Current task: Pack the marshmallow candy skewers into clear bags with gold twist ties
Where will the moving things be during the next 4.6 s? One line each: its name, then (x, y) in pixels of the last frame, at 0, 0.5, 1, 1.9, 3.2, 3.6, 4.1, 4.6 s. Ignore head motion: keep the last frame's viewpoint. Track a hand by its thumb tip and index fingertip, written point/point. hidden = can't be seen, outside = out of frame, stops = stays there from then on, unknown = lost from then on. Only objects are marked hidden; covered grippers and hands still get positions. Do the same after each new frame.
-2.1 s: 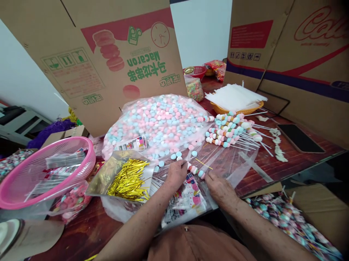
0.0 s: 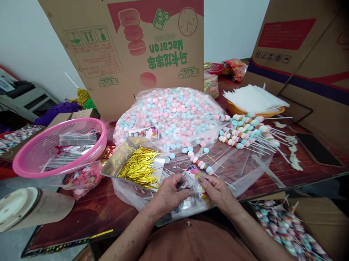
pastel marshmallow skewer: (201, 164) (202, 163) (218, 176) (212, 189) (201, 192) (194, 186) (192, 188) (197, 189)
clear printed candy bag: (189, 181) (186, 176) (187, 179) (199, 190) (201, 192) (195, 186) (193, 188) (197, 188)
left hand: (194, 192)/(188, 191) (175, 181)/(174, 191) (176, 179)/(173, 192) (197, 195)/(192, 186) (211, 219)/(204, 195) (197, 206)/(194, 186) (197, 205)/(184, 196) (203, 205)/(194, 192)
right hand: (199, 178)/(205, 192) (221, 172)/(215, 173) (251, 184)/(236, 179) (244, 189)/(232, 190) (221, 185)/(225, 193) (216, 181)/(219, 189) (227, 183)/(230, 192) (220, 186)/(222, 193)

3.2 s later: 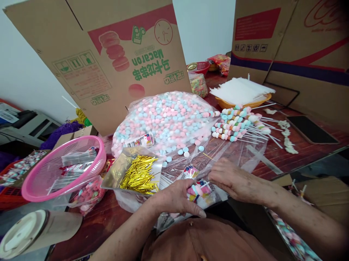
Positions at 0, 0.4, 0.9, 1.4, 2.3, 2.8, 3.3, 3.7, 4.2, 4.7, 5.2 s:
pastel marshmallow skewer: (195, 191) (190, 186) (187, 188) (191, 189) (172, 202) (169, 211) (162, 222) (148, 224) (131, 226) (151, 220) (152, 227)
clear printed candy bag: (197, 191) (191, 186) (189, 188) (193, 188) (173, 200) (169, 208) (162, 221) (146, 223) (128, 225) (150, 219) (151, 225)
gold twist tie: hidden hidden hidden hidden hidden hidden hidden hidden (148, 177) (148, 194) (154, 199)
left hand: (205, 216)/(199, 194) (193, 205)/(190, 186) (192, 205)/(181, 197) (198, 204)/(190, 192) (181, 182)/(183, 188) (179, 192)/(181, 194) (176, 202)/(177, 210) (157, 211)/(162, 209) (127, 201)/(132, 200) (150, 196)/(153, 202) (156, 200)/(160, 194)
right hand: (211, 182)/(217, 189) (208, 178)/(212, 186) (216, 179)/(221, 187) (209, 182)/(213, 189) (187, 172)/(180, 166) (175, 184)/(177, 192) (178, 193)/(170, 194) (162, 200)/(172, 209) (151, 179)/(152, 183) (149, 195)/(155, 199) (149, 204)/(158, 210)

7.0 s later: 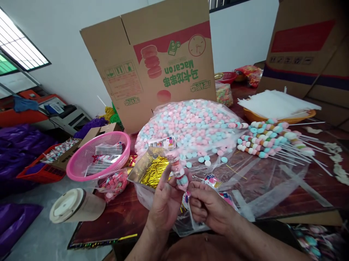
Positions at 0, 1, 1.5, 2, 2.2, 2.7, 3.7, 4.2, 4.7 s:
pastel marshmallow skewer: (179, 173) outside hidden hidden hidden hidden hidden hidden hidden
clear printed candy bag: (179, 175) outside hidden hidden hidden hidden hidden hidden hidden
bunch of marshmallow skewers: (266, 139) (266, 139) (266, 139) (266, 139) (258, 135) (251, 149) (241, 150) (247, 154) (247, 154)
pastel marshmallow skewer: hidden hidden hidden hidden hidden hidden hidden (323, 182) (309, 178)
left hand: (176, 185)/(176, 166) (208, 190)/(205, 183) unknown
right hand: (185, 193)/(190, 197) (321, 200)/(319, 200) outside (285, 116)/(286, 120) (284, 123)/(282, 128) (268, 153)/(265, 141) (263, 145)/(258, 137) (342, 193)/(339, 194) (323, 212)/(313, 204)

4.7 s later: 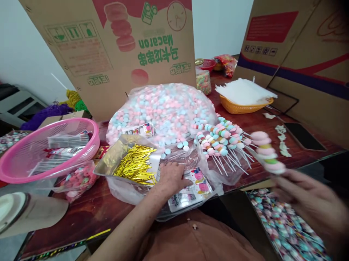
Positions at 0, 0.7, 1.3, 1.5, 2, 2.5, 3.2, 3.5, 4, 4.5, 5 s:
pastel marshmallow skewer: (267, 152) (192, 156) (193, 153) (193, 153) (193, 153) (193, 153) (205, 161) (206, 172) (205, 179) (199, 178) (202, 179)
clear printed candy bag: hidden (186, 183) (186, 177) (185, 176) (183, 178) (184, 176) (171, 173) (174, 175) (180, 181) (188, 180) (192, 178)
left hand: (188, 180)/(182, 172) (180, 177)/(180, 181) (179, 174)/(182, 178) (180, 180)/(181, 175) (175, 183)/(173, 182) (181, 183)/(175, 192) (157, 172)/(162, 181) (158, 170)/(162, 179) (168, 173)/(167, 179) (191, 193)/(183, 178) (204, 197)/(194, 185)
right hand: (271, 179)/(265, 175) (211, 170)/(210, 162) (188, 174)/(189, 166) (188, 175)/(187, 182) (187, 181)/(191, 188) (189, 175)/(191, 185) (231, 175)/(220, 170) (235, 180)/(222, 178) (233, 183)/(222, 185) (223, 181)/(215, 186) (204, 182)/(206, 187)

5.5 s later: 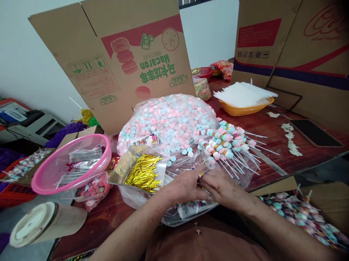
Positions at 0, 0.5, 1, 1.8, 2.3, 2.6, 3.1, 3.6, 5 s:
pastel marshmallow skewer: (187, 195) (174, 209) (171, 207) (157, 220) (133, 224) (119, 227) (145, 215) (154, 218) (145, 195)
clear printed candy bag: (200, 181) (178, 206) (176, 204) (164, 218) (154, 203) (130, 223) (154, 212) (161, 215) (151, 192)
gold twist tie: hidden hidden hidden hidden hidden (150, 175) (150, 190) (161, 191) (159, 183)
left hand: (204, 193)/(203, 170) (190, 184)/(192, 193) (182, 183)/(183, 190) (185, 202)/(183, 207) (147, 205)/(154, 200) (131, 196)/(135, 199) (156, 188)/(158, 190) (161, 192)/(165, 201) (110, 171)/(145, 168)
right hand: (202, 182)/(204, 189) (194, 178)/(196, 182) (179, 181)/(182, 189) (185, 197)/(178, 196) (154, 194)/(162, 206) (154, 173)/(154, 178) (153, 191)/(158, 198) (164, 194)/(167, 195) (165, 181)/(169, 186)

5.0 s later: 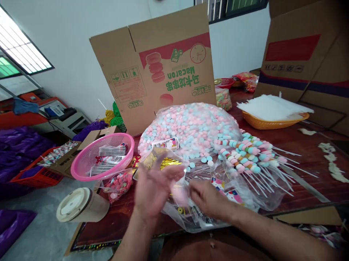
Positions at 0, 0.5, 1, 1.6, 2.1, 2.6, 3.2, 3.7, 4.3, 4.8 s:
pastel marshmallow skewer: (179, 192) (188, 214) hidden hidden hidden hidden hidden hidden hidden hidden
clear printed candy bag: (179, 191) (188, 212) hidden hidden hidden hidden hidden hidden hidden hidden
gold twist tie: (187, 185) (193, 193) hidden hidden hidden hidden hidden hidden hidden hidden
clear printed candy bag: hidden hidden (228, 191) (220, 182) (209, 184) (209, 179) (222, 174) (207, 168) (210, 177) (209, 176)
pastel marshmallow skewer: hidden hidden hidden hidden hidden (232, 156) (233, 153) (238, 164) (227, 181) (235, 177)
left hand: (148, 164)/(176, 167) (189, 182)/(188, 173) (226, 207)/(223, 213) (224, 188)/(212, 184) (208, 181)/(206, 184) (203, 184)/(203, 190) (214, 179)/(215, 184) (194, 170)/(198, 174) (202, 175)/(201, 180) (195, 175)/(198, 183)
right hand: (193, 183)/(197, 189) (190, 189)/(193, 193) (241, 193)/(236, 195) outside (209, 181)/(210, 185) (211, 181)/(211, 183) (234, 166)/(236, 177) (264, 171)/(252, 162) (263, 186)/(245, 180) (267, 190)/(252, 181)

